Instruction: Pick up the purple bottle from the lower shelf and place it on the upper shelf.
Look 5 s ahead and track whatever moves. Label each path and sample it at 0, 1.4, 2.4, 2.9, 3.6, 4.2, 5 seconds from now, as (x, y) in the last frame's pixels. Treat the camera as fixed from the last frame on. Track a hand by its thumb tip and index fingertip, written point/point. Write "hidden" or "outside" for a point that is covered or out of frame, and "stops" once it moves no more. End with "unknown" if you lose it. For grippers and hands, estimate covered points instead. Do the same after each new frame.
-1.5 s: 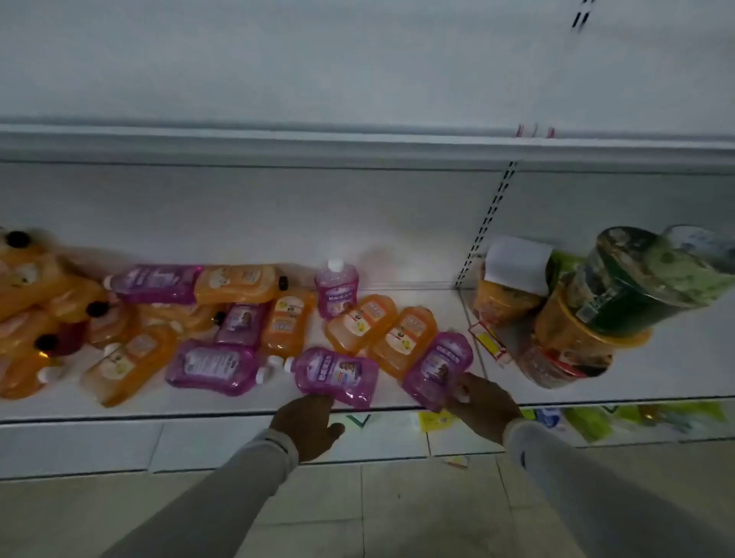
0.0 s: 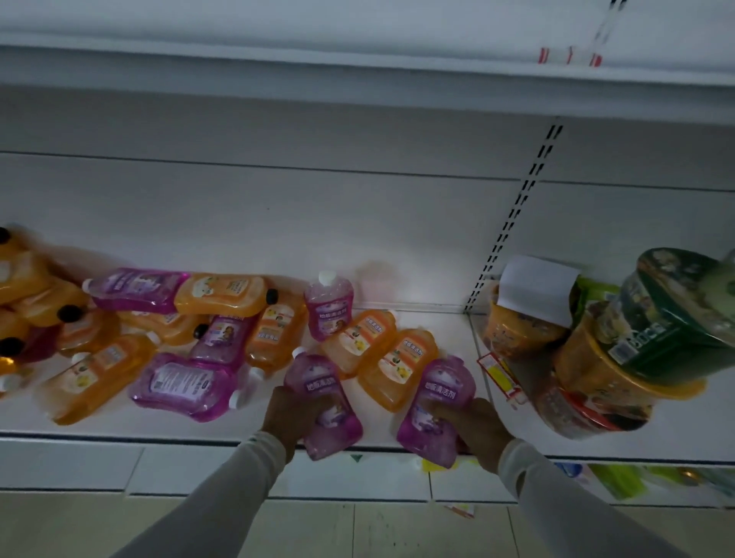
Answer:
purple floor cleaner bottle: (324, 404) hidden hidden hidden hidden outside outside
purple floor cleaner bottle: (438, 410) hidden hidden hidden outside outside outside

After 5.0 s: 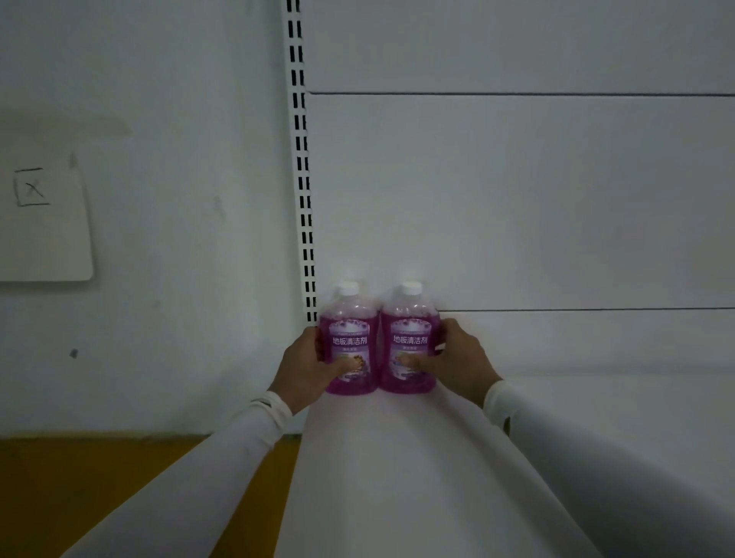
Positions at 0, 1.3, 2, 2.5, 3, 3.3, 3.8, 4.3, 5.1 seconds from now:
left hand: (356, 362)/(336, 337) outside unknown
right hand: (398, 360)/(426, 332) outside unknown

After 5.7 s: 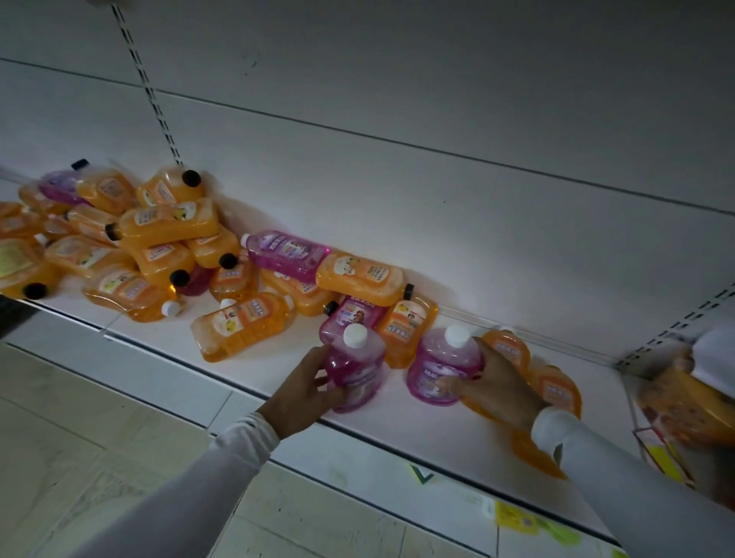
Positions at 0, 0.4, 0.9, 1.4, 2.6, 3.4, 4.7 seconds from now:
purple floor cleaner bottle: (354, 368) (357, 373) (303, 381) hidden hidden outside outside
purple floor cleaner bottle: (444, 365) (447, 370) (554, 394) hidden hidden outside outside
left hand: (354, 390)/(347, 352) (374, 389)/(358, 350) (340, 480)/(324, 325) unknown
right hand: (435, 384)/(445, 346) (429, 386)/(447, 347) (640, 534)/(586, 341) unknown

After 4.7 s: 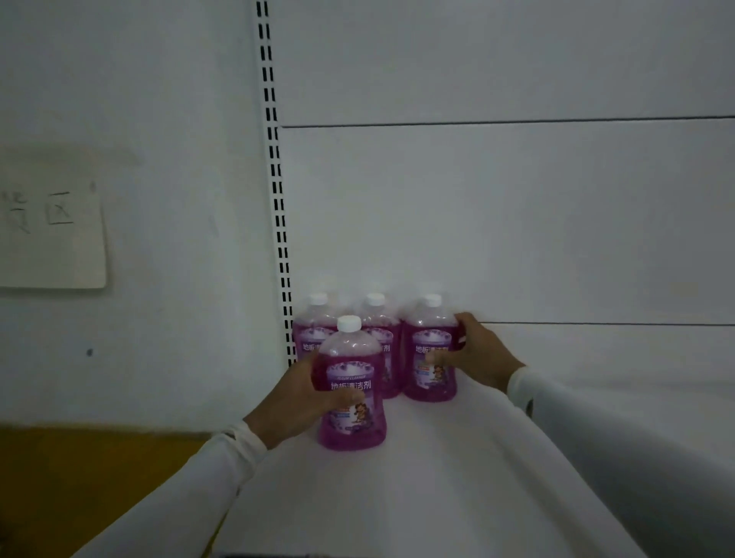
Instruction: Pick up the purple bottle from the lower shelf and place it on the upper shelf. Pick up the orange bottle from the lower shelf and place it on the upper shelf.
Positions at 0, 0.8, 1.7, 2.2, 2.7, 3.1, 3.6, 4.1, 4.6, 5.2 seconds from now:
purple floor cleaner bottle: (350, 387) (341, 386) (312, 367) (313, 367) (313, 367) hidden hidden hidden hidden hidden
left hand: (363, 395)/(357, 358) (346, 395)/(336, 367) (313, 372)/(303, 348) (297, 408)/(279, 384) (673, 524)/(619, 447) unknown
right hand: (424, 359)/(441, 326) (416, 391)/(439, 400) (322, 363)/(339, 359) (347, 376)/(368, 379) (722, 458)/(712, 406) outside unknown

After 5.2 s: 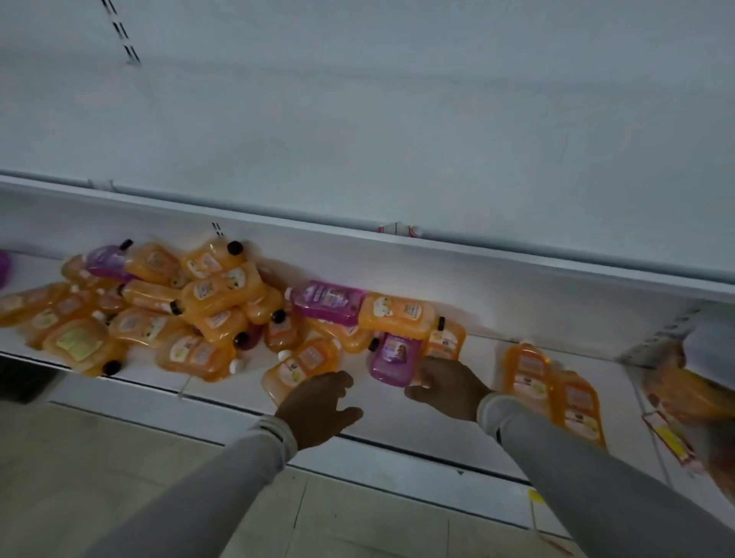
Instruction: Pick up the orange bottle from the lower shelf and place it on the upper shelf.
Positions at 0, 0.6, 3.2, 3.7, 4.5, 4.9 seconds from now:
purple floor cleaner bottle: (327, 301) (327, 301) (311, 323) (311, 367) hidden hidden
purple floor cleaner bottle: (396, 357) (395, 357) (393, 415) (415, 410) hidden hidden
left hand: (362, 406)/(352, 379) (360, 388)/(356, 365) (315, 318)/(302, 304) (303, 397)/(300, 347) unknown
right hand: (407, 390)/(405, 372) (388, 372)/(394, 351) (368, 420)/(378, 399) (391, 445)/(404, 389) unknown

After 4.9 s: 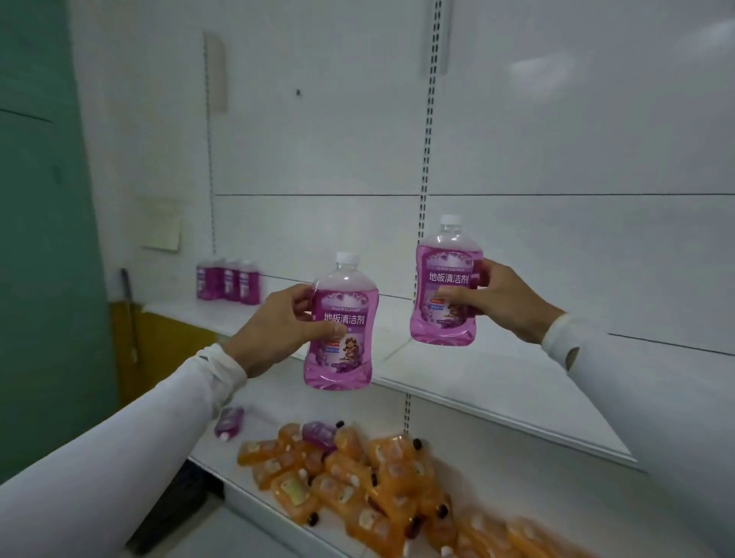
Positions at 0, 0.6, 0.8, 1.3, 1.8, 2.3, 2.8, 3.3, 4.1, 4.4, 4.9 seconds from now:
purple floor cleaner bottle: (341, 326) (185, 300) (182, 284) (153, 271) (173, 265) (175, 269) (178, 270) (187, 267) (170, 260) (170, 260) hidden
purple floor cleaner bottle: (447, 284) (257, 278) (238, 267) (211, 272) (230, 272) (227, 285) (227, 286) (236, 285) (225, 281) (225, 281) hidden
left hand: (344, 331)/(341, 297) (190, 310)/(185, 291) (183, 294)/(178, 280) (162, 280)/(161, 270) (195, 280)/(198, 268) (203, 286)/(211, 276) (210, 295)/(202, 294) (216, 293)/(202, 293) (200, 288)/(203, 284) (209, 281)/(218, 276) (264, 331)/(289, 324)
right hand: (438, 292)/(440, 272) (249, 282)/(253, 268) (231, 270)/(234, 258) (204, 274)/(210, 264) (224, 274)/(234, 266) (222, 288)/(237, 280) (218, 288)/(240, 284) (230, 289)/(250, 285) (219, 288)/(243, 284) (221, 274)/(242, 267) (287, 315)/(316, 312)

